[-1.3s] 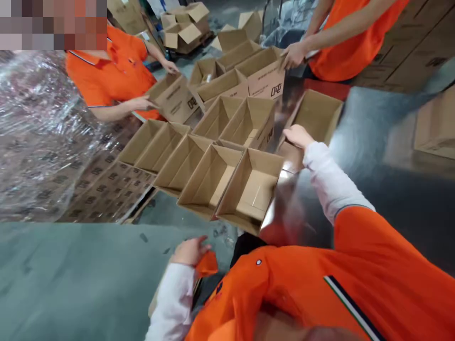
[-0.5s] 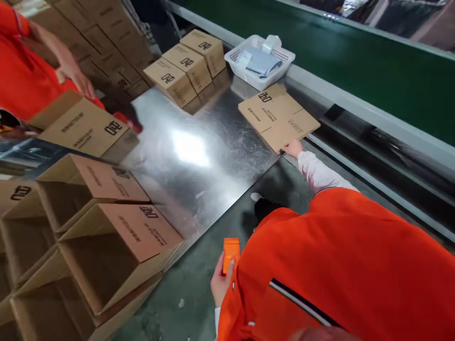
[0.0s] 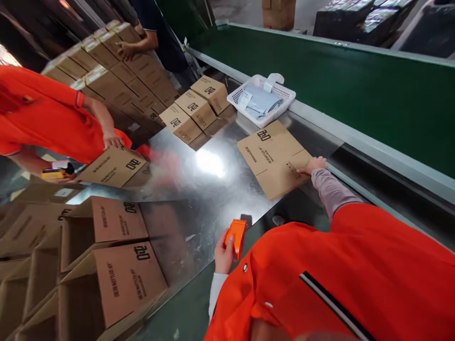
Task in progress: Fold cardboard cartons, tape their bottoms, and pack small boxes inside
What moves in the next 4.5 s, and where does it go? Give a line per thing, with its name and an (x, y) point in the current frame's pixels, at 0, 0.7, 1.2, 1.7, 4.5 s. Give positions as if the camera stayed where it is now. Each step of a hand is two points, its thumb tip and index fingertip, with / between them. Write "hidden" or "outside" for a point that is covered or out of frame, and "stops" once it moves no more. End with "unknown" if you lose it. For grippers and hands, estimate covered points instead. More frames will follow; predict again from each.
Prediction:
orange tape dispenser: (237, 236) (173, 184) (163, 214) (181, 206) (205, 174)
brown printed cardboard carton: (276, 158) (212, 174) (201, 202) (215, 191) (218, 189)
left hand: (228, 237)/(227, 229) (200, 188)/(193, 188) (177, 213)/(180, 216) (200, 207)/(197, 204) (209, 183)/(200, 176)
right hand: (296, 169)/(310, 163) (234, 224)/(226, 221) unknown

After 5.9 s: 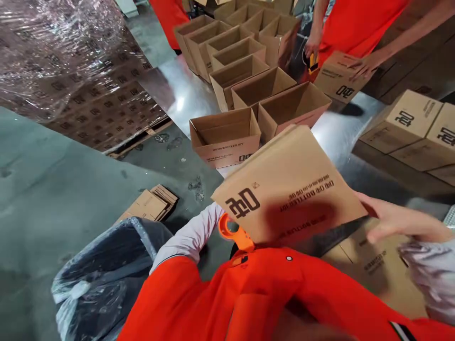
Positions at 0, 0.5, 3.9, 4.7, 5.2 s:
orange tape dispenser: hidden (203, 205) (300, 162) (307, 174) (307, 174)
brown printed cardboard carton: (288, 189) (258, 182) (208, 133) stops
brown printed cardboard carton: (373, 265) (373, 265) (301, 194) (296, 205) (301, 206)
right hand: (344, 226)/(329, 201) (281, 158)/(288, 161) (360, 202)/(374, 206) (323, 218)/(336, 222) (357, 197)/(346, 203)

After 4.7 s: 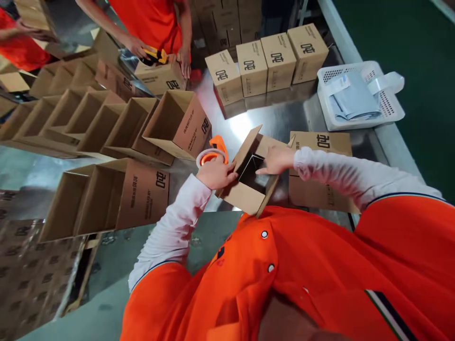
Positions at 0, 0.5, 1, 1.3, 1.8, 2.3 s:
orange tape dispenser: (213, 154) (216, 154) (220, 162) (218, 164) (211, 173) (210, 178)
left hand: (241, 171)/(236, 162) (235, 169)/(234, 168) (248, 188)/(235, 180) (244, 193)/(233, 179) (230, 208)/(225, 188) (230, 207)/(224, 195)
right hand: (254, 170)/(266, 163) (245, 142)/(253, 149) (237, 166)/(234, 157) (242, 184)/(233, 166) stops

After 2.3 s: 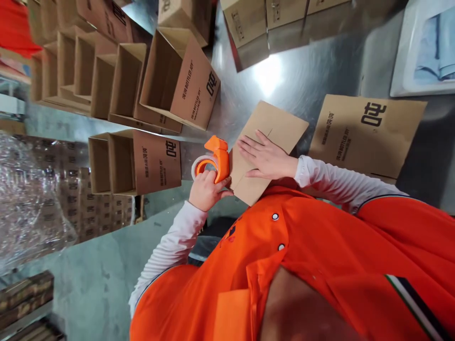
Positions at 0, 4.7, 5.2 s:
orange tape dispenser: (212, 161) (221, 219) hidden
brown printed cardboard carton: (264, 152) (152, 166) (158, 160)
brown printed cardboard carton: (366, 135) (366, 135) (349, 149)
left hand: (230, 193)/(226, 179) (219, 220)/(216, 214) unknown
right hand: (244, 174)/(235, 152) (165, 194)/(155, 186) (339, 167)/(355, 172)

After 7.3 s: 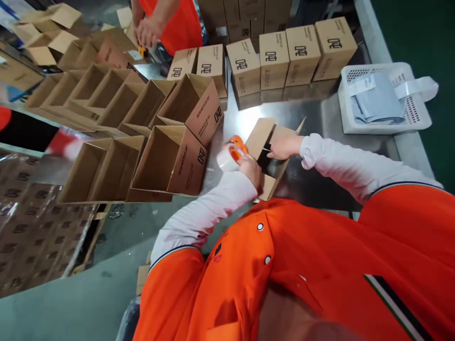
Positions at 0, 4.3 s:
brown printed cardboard carton: (269, 158) (267, 130)
right hand: (266, 157)/(273, 156) (271, 99)/(267, 118)

